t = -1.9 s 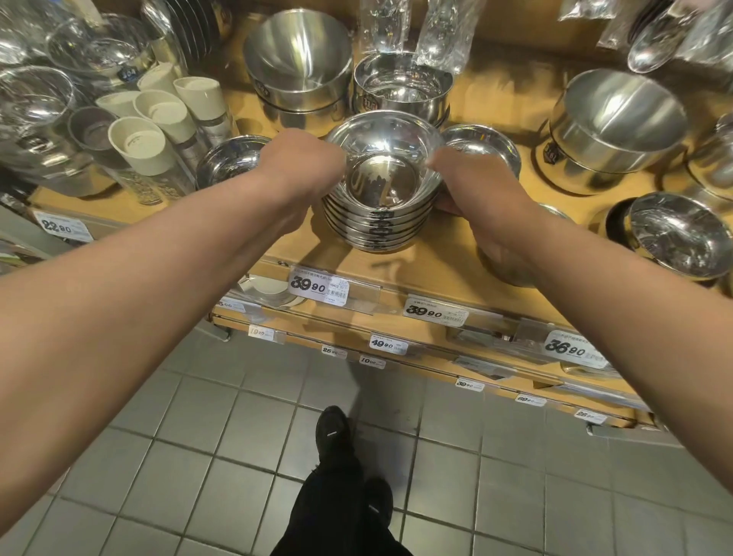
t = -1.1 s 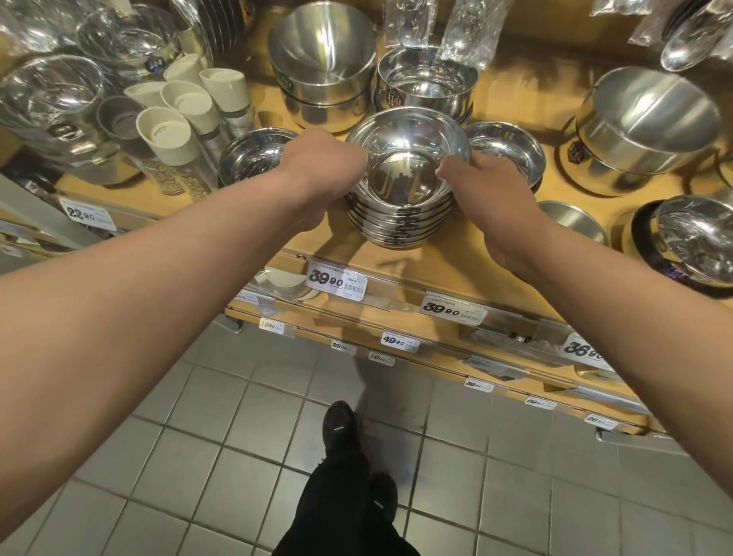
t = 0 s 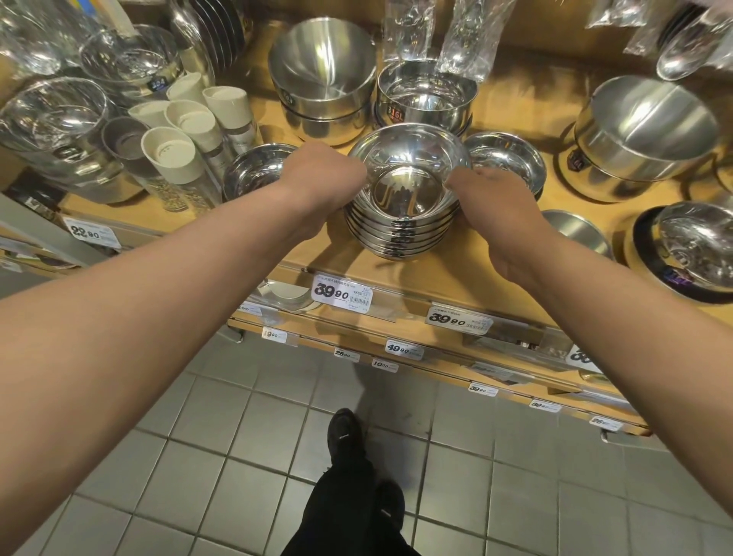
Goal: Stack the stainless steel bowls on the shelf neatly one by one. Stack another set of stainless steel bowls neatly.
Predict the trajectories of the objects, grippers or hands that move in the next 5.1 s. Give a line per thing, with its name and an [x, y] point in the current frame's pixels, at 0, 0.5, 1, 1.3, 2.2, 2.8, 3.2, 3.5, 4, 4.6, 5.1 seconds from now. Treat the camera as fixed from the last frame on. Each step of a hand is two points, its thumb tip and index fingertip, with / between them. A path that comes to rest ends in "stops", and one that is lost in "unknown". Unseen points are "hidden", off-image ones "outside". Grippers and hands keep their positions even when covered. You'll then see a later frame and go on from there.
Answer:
left hand: [353, 179]/[350, 185] [347, 181]/[346, 179] [344, 174]/[339, 175] [346, 169]/[339, 178] [343, 159]/[366, 187] [357, 175]/[374, 191] [328, 197]/[339, 208] [278, 248]/[292, 250] [289, 245]/[298, 242] [296, 148]/[306, 147] [497, 133]/[505, 137]
right hand: [447, 172]/[450, 186] [457, 178]/[478, 193] [451, 172]/[455, 188] [454, 178]/[469, 197] [459, 167]/[431, 182] [478, 177]/[463, 193] [637, 248]/[608, 259] outside/[704, 327] [652, 302]/[622, 306] [570, 268]/[570, 265] [659, 302]/[652, 298]

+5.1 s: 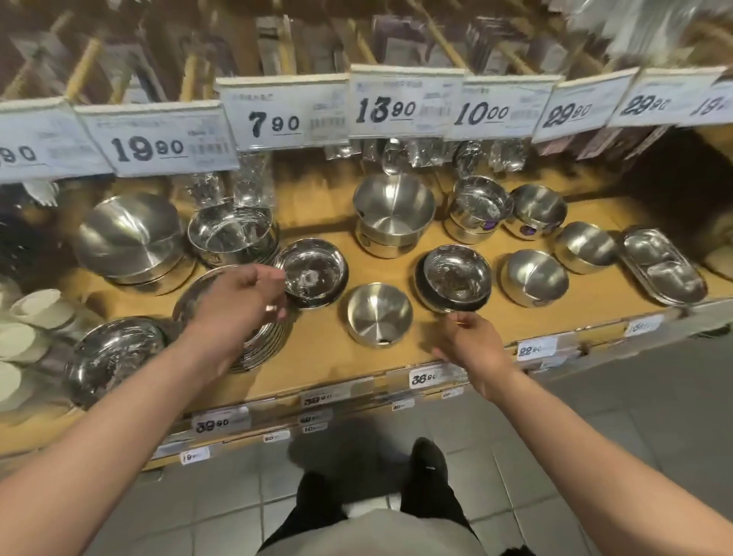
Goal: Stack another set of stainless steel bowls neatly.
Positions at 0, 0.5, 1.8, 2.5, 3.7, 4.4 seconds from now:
brushed steel bowl: [534, 277] [534, 277] [536, 256] [503, 261] [387, 304] [382, 310]
brushed steel bowl: [585, 246] [585, 246] [587, 266] [578, 254] [443, 277] [412, 270]
left hand: [279, 277]/[286, 278] [392, 314]/[379, 317] [533, 271]/[502, 271] [483, 288]/[477, 256] [363, 301]/[365, 318] [356, 313]/[361, 318]
right hand: [441, 327]/[439, 324] [583, 279]/[593, 272] [605, 281]/[602, 264] [600, 270]/[587, 257] [467, 296]/[455, 274] [435, 284]/[429, 265]

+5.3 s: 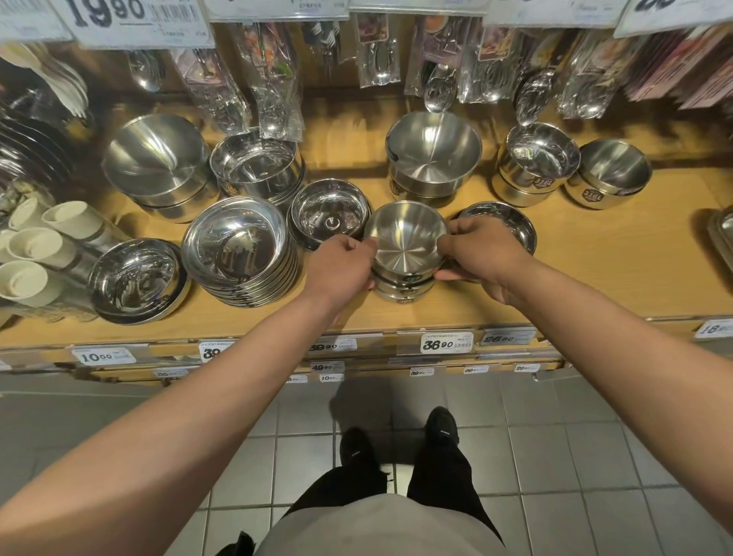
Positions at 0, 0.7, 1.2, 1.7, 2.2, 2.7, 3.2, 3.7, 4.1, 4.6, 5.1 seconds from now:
brushed steel bowl with blue sticker: [613, 167] [613, 167] [613, 167] [613, 167] [613, 167] [613, 167] [627, 178] [731, 159] outside [726, 197] outside
polished steel bowl: [539, 155] [539, 155] [539, 155] [539, 155] [539, 155] [539, 155] [539, 155] [539, 155] [539, 155] [533, 156] [583, 188]
left hand: [373, 235]/[371, 255] [374, 239]/[376, 255] [371, 231]/[387, 244] [366, 216]/[369, 238] [482, 176]/[477, 195] [514, 186]/[525, 187] [527, 197]/[531, 196] [588, 212]/[594, 207] [607, 202]/[608, 211] [523, 177]/[523, 185] [573, 205]/[564, 207]
right hand: [430, 246]/[425, 241] [437, 228]/[428, 240] [445, 236]/[424, 244] [470, 230]/[454, 242] [631, 209]/[614, 213] [654, 159]/[661, 159] [645, 178]/[643, 183] outside outside outside outside

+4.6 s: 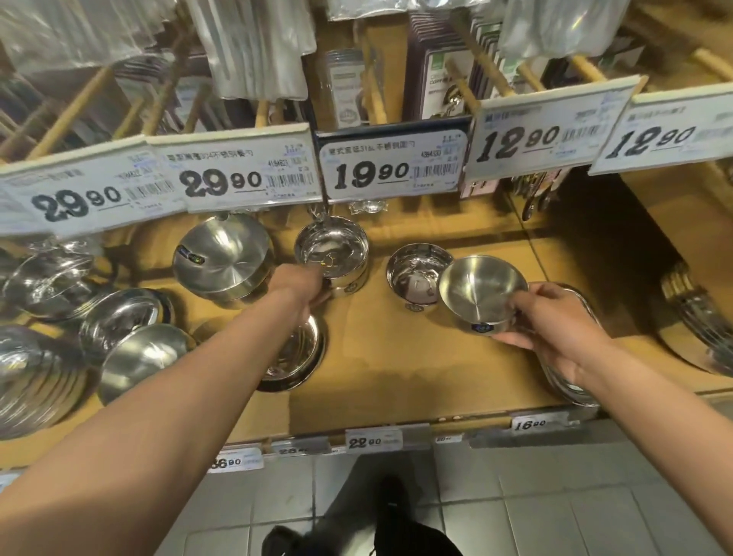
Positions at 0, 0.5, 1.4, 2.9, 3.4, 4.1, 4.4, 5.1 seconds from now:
brushed steel bowl with blue sticker: [482, 293] [498, 286] [397, 299] [133, 356] [131, 359] [120, 355] stops
polished steel bowl: [332, 250] [353, 288] [378, 358] [378, 358] [378, 358] [378, 358] [378, 358] [432, 352]
left hand: [320, 272]/[323, 279] [339, 308]/[335, 310] [312, 338]/[314, 363] [86, 358]/[97, 375] [75, 354]/[105, 362] [154, 350]/[164, 358] [320, 384]/[323, 384] [407, 373]/[406, 370]
right hand: [503, 301]/[510, 296] [519, 299]/[520, 290] [417, 314]/[414, 296] [171, 361]/[173, 358] [167, 362]/[176, 356] [385, 345]/[388, 343] [405, 349]/[421, 333] [461, 339]/[454, 327]

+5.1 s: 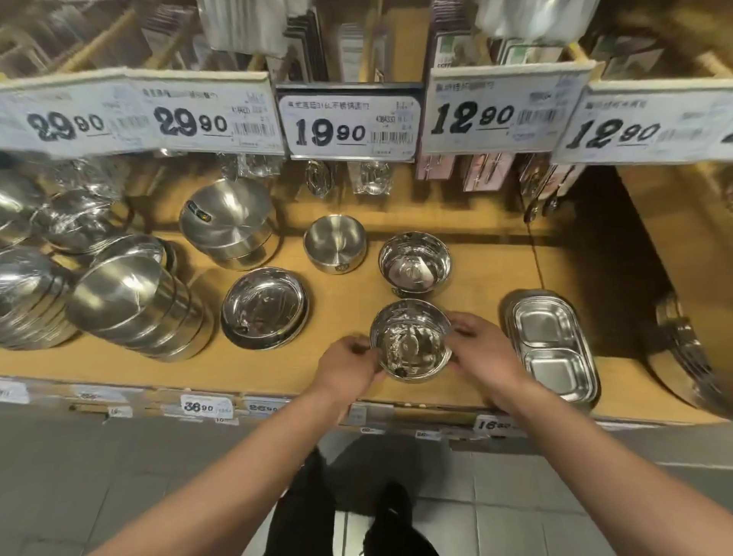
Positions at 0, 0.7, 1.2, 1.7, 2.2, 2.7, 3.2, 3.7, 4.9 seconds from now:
polished steel bowl with label: [415, 264] [411, 263] [435, 266] [413, 319] [413, 325] [415, 339] stops
polished steel bowl: [265, 304] [265, 304] [265, 304] [269, 305] [324, 298] [413, 300] [414, 316] [413, 316] [427, 303]
left hand: [380, 353]/[380, 350] [290, 358]/[285, 352] [241, 320]/[241, 321] [260, 321]/[236, 319] [294, 326]/[296, 300] [379, 313]/[380, 298] [372, 308]/[369, 339] [371, 313]/[363, 329] [384, 281]/[404, 295]
right hand: [439, 330]/[435, 317] [426, 272]/[428, 273] [460, 278]/[462, 266] [439, 318]/[439, 303] [442, 312]/[447, 317] [448, 277]/[456, 291] [446, 308]/[451, 298] [453, 316]/[439, 311] [454, 301]/[439, 304]

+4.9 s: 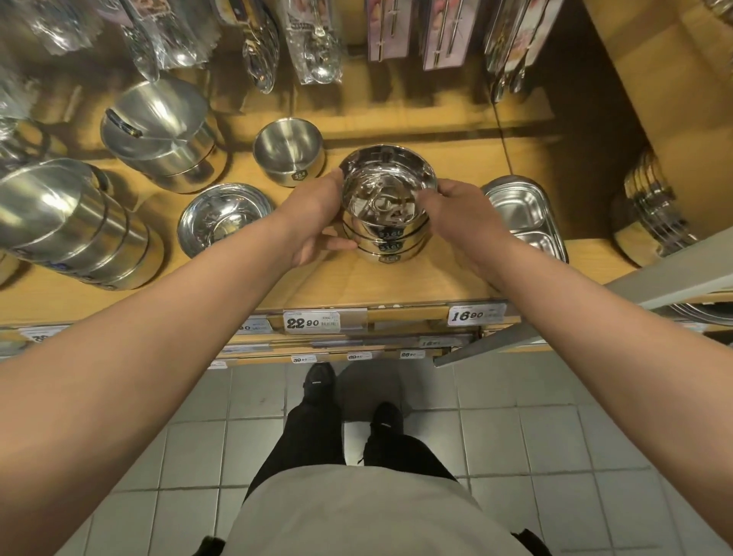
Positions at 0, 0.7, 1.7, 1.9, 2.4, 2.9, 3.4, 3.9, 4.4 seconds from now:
polished steel bowl: [388, 189] [388, 189] [371, 196] stops
shallow rimmed steel bowl: [225, 220] [225, 220] [225, 220] [225, 220] [225, 220] [208, 215] [255, 242] [270, 252] [270, 252]
small brushed steel bowl: [289, 150] [289, 150] [289, 150] [289, 150] [289, 150] [299, 163] [261, 154] [93, 171] [13, 160]
left hand: [342, 172]/[364, 187] [341, 167]/[355, 179] [264, 170]/[277, 180] [209, 184]/[223, 191] [183, 263]/[178, 265] [212, 242]/[206, 237] [217, 242]/[216, 239] [23, 190]/[3, 192] outside
right hand: [418, 188]/[404, 196] [422, 188]/[417, 169] [438, 134]/[434, 115] [342, 123]/[333, 122] [287, 146]/[303, 147] [308, 174]/[318, 164] [257, 179]/[277, 163] [109, 187]/[114, 162] [20, 157]/[56, 158]

